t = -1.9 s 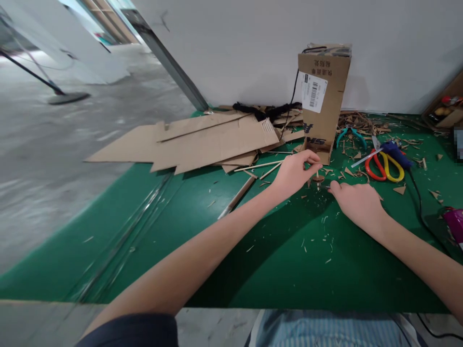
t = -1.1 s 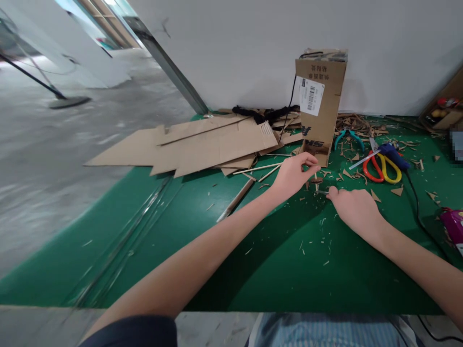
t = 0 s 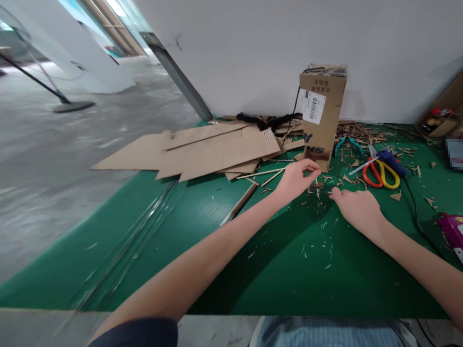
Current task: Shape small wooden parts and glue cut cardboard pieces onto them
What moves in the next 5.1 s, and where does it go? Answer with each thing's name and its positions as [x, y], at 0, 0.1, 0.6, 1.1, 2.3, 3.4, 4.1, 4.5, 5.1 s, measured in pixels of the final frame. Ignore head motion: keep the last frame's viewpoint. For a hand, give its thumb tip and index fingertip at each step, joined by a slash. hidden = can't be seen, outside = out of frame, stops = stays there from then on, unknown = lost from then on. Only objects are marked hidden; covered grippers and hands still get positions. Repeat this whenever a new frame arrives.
left hand: [320, 172]/[319, 171] [319, 172]/[319, 171] [322, 172]/[321, 172] [322, 173]/[321, 176] [319, 177]/[324, 176] [310, 186]/[328, 172] [307, 182]/[326, 172] [306, 182]/[326, 173] [310, 180]/[326, 172]

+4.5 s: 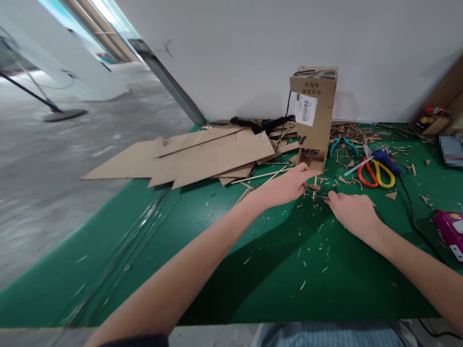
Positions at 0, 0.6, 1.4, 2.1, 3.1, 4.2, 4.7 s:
left hand: [301, 185]/[321, 175] [305, 183]/[321, 174] [313, 178]/[319, 178] stops
right hand: [330, 200]/[336, 202] [329, 200]/[336, 203] [329, 196]/[337, 199] [329, 198]/[335, 199] [341, 202]/[328, 198] stops

